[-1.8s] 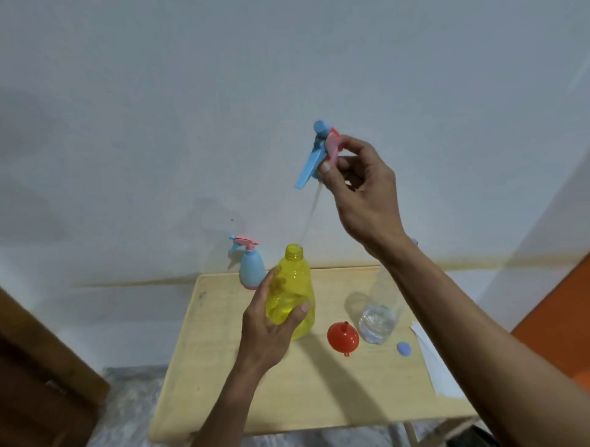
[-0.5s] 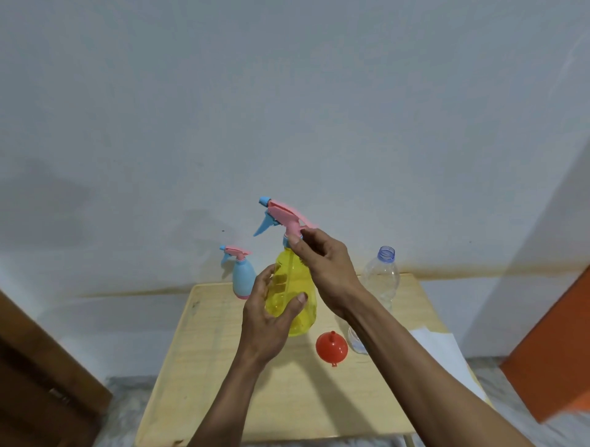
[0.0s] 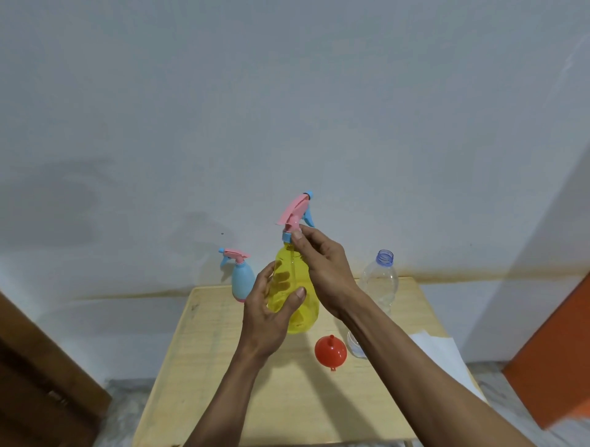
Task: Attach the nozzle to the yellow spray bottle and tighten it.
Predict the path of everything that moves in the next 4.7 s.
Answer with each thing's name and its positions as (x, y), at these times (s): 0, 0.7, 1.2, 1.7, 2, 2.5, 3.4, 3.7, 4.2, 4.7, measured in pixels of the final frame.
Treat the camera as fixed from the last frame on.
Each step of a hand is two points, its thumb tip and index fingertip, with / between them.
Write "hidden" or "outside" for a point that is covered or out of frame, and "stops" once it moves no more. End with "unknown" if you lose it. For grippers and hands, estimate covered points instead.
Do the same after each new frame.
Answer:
pink and blue spray nozzle: (297, 212) (307, 208) (314, 209) (321, 208) (320, 206) (326, 207) (318, 206) (315, 204) (300, 225) (308, 292)
yellow spray bottle: (294, 288) (302, 284) (306, 285) (312, 283) (314, 281) (316, 281) (316, 284) (309, 277) (290, 296) (291, 379)
left hand: (302, 289)/(280, 260) (307, 284)/(289, 255) (313, 284)/(293, 256) (318, 281)/(299, 254) (319, 279)/(301, 253) (324, 279)/(302, 253) (318, 283)/(310, 262) (319, 275)/(296, 250) (300, 299)/(277, 269) (253, 353)/(248, 332)
right hand: (293, 232)/(288, 229) (296, 229)/(295, 223) (299, 229)/(298, 223) (304, 226)/(305, 221) (306, 226)/(306, 220) (307, 224)/(307, 226) (312, 227)/(310, 223) (310, 223)/(329, 214) (281, 231)/(307, 218) (293, 285)/(292, 282)

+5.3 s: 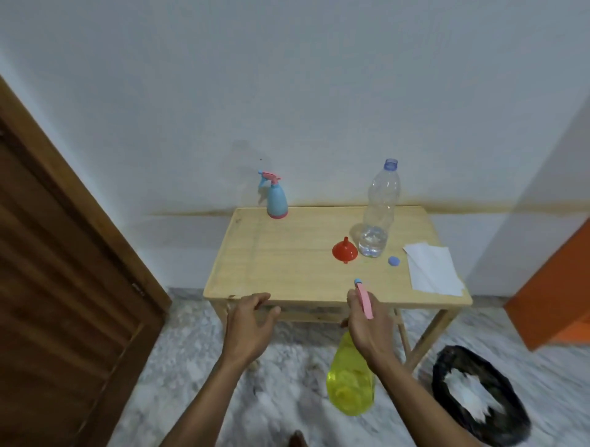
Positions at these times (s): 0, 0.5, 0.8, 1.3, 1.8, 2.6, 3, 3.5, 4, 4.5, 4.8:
pink and blue spray nozzle: (363, 300) (331, 304) (322, 298) (311, 294) (281, 283) (307, 228) (307, 189) (311, 170) (311, 163) (310, 171) (311, 172)
yellow spray bottle: (351, 373) (333, 388) (329, 384) (321, 380) (296, 366) (305, 292) (309, 248) (312, 213) (312, 198) (311, 202) (312, 203)
left hand: (278, 307)/(270, 294) (260, 318)/(249, 299) (266, 318)/(256, 300) (260, 308)/(250, 293) (240, 295)/(230, 281) (283, 296)/(282, 268) (309, 262)/(307, 231) (321, 221)/(311, 201) (320, 198)/(308, 192) (316, 205)/(311, 196) (315, 206)/(311, 196)
right hand: (354, 291)/(349, 310) (322, 296)/(322, 325) (313, 292)/(313, 312) (307, 288)/(315, 304) (275, 280)/(279, 302) (300, 217)/(299, 240) (296, 181)/(292, 189) (305, 180)/(316, 177) (308, 171)/(317, 168) (309, 178)/(316, 176) (309, 180)/(317, 178)

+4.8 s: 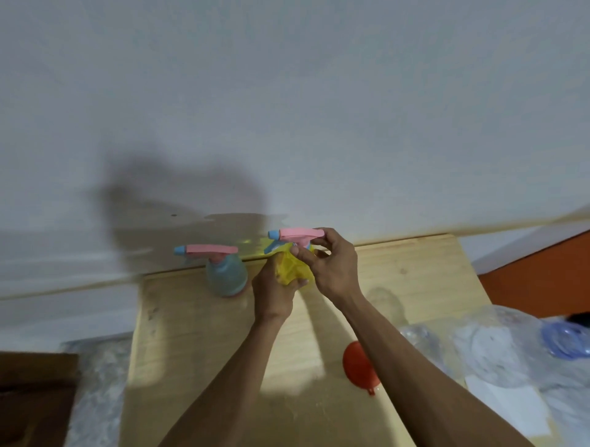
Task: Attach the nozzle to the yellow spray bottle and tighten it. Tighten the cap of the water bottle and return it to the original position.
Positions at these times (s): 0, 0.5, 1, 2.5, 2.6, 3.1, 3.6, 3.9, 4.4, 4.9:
clear plastic water bottle: (489, 348) (489, 348) (489, 348) (486, 359) (485, 359) (484, 361) (485, 364) (486, 365) (488, 365) (493, 370)
blue bottle cap: (443, 373) (443, 373) (443, 373) (511, 327) (572, 311) (558, 324) (559, 327) (562, 329) (558, 324) (567, 335)
left hand: (305, 282)/(291, 258) (306, 296)/(286, 271) (337, 381)/(318, 354) (561, 383)/(497, 326) (554, 381)/(499, 327) (553, 378)/(495, 322) (552, 378)/(493, 323) (553, 377)/(489, 321) (554, 379)/(487, 319) (559, 384)/(488, 322)
right hand: (294, 248)/(306, 238) (306, 267)/(328, 240) (397, 403)/(394, 394) (522, 337)/(510, 322) outside/(573, 300) (588, 338)/(548, 301) (573, 349)/(546, 313) (579, 354)/(537, 306) (566, 351)/(543, 308) (579, 361)/(544, 317)

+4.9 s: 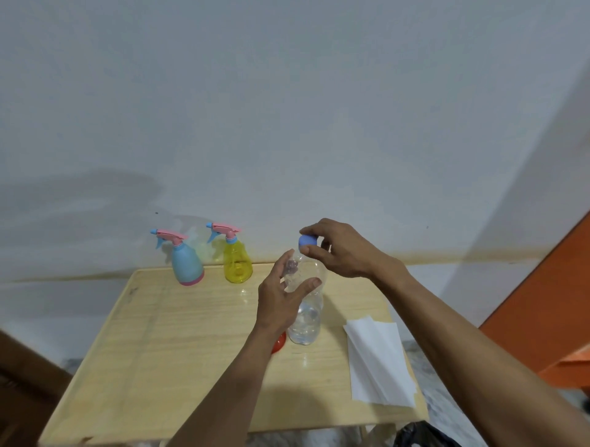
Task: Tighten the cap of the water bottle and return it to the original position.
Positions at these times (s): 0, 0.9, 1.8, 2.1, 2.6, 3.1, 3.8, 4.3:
clear plastic water bottle: (306, 291) (305, 289) (306, 284) (310, 286) (327, 247) (329, 224) stops
blue bottle cap: (308, 241) (310, 243) (311, 244) (319, 245) (339, 201) (336, 189) (333, 188) (332, 186)
red funnel: (279, 343) (279, 343) (270, 340) (261, 331) (274, 285) (286, 269) stops
left hand: (319, 280)/(292, 252) (275, 300)/(262, 261) (269, 327)/(265, 326) (257, 318)/(255, 315) (270, 273)/(268, 268) (288, 259)/(285, 254) (290, 264)/(285, 260) (287, 257)/(281, 248)
right hand: (302, 246)/(303, 237) (301, 254)/(313, 231) (292, 279)/(315, 236) (296, 276)/(320, 236) (314, 230)/(342, 194) (319, 212)/(340, 184) (316, 212)/(340, 181) (313, 213)/(350, 182)

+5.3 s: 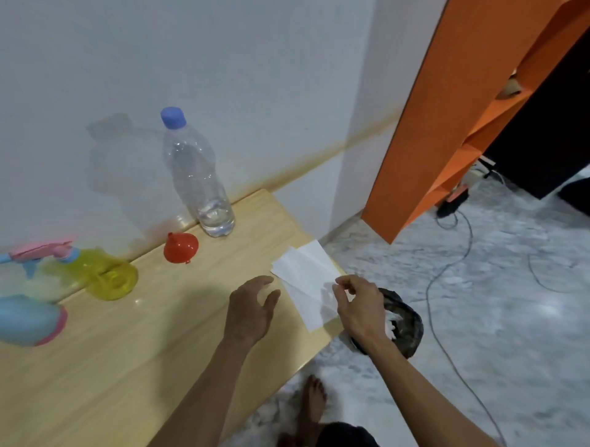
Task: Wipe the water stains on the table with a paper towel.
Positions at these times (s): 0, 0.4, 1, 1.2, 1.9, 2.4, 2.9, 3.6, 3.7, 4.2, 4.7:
white paper towel: (308, 283) (308, 283) (313, 284) (313, 282) (311, 276) (310, 273) (306, 268) (309, 261) (307, 255) (278, 251) (225, 281)
left hand: (276, 294)/(271, 283) (298, 266)/(297, 254) (306, 261)/(303, 263) (305, 263)/(303, 260) (290, 253)/(289, 243) (294, 252)/(285, 241) (295, 250)/(286, 243) (302, 236)/(301, 236) (300, 226)/(301, 230) (264, 221)/(261, 240) (213, 247)/(209, 254)
right hand: (336, 285)/(337, 284) (327, 276)/(330, 268) (324, 278)/(328, 275) (321, 275)/(327, 272) (332, 262)/(335, 262) (329, 265)/(332, 266) (310, 271)/(313, 274) (325, 241)/(319, 256) (320, 241)/(320, 244) (299, 240)/(298, 247) (246, 270)/(246, 263)

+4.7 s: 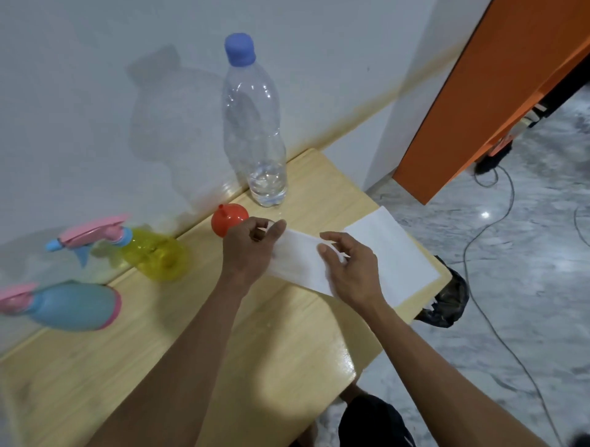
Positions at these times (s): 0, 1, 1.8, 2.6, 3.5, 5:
white paper towel: (301, 260) (277, 275) (257, 280) (193, 313) (106, 402) (267, 319)
left hand: (282, 221)/(276, 229) (268, 276)/(271, 252) (240, 284)/(245, 258) (178, 323)/(178, 298) (102, 428)/(81, 409) (280, 339)/(254, 340)
right hand: (322, 246)/(320, 238) (286, 284)/(292, 261) (254, 294)/(272, 267) (190, 328)/(201, 296) (121, 409)/(105, 381) (283, 312)/(257, 307)

